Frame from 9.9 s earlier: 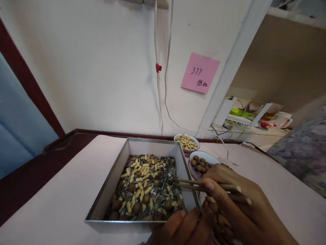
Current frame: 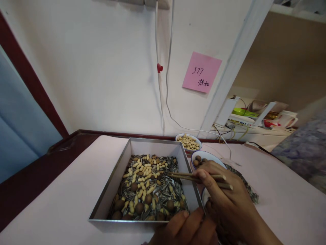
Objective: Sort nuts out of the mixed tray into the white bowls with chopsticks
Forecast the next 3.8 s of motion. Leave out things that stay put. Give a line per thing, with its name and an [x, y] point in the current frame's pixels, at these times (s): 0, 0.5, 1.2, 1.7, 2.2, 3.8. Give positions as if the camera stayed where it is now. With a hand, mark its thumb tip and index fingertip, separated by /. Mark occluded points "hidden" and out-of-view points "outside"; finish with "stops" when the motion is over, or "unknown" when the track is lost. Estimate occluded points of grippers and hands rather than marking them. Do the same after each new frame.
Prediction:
pair of wooden chopsticks: [200, 179] [218, 177] [299, 173] [205, 180] [206, 180] hidden
right hand: [199, 168]/[197, 185] [221, 165]/[212, 177] [297, 163]/[276, 168] [204, 168]/[203, 186] [206, 169]/[206, 189] unknown

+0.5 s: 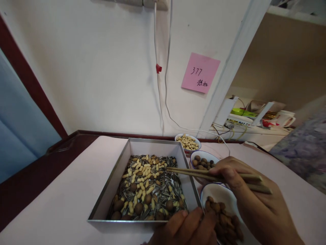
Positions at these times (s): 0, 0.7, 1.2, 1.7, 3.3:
pair of wooden chopsticks: [216, 177] [294, 171] [204, 179] [204, 180] hidden
right hand: [219, 165]/[211, 177] [292, 162]/[272, 167] [202, 168]/[201, 186] [205, 168]/[205, 188] unknown

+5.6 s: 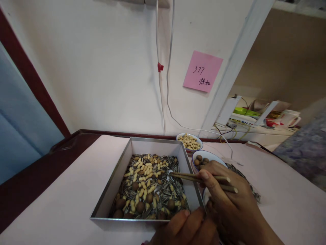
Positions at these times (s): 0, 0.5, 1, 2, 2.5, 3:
pair of wooden chopsticks: [203, 180] [220, 182] [243, 184] [214, 181] [235, 181] [265, 180]
left hand: [217, 231]/[218, 223] [215, 237]/[215, 229] stops

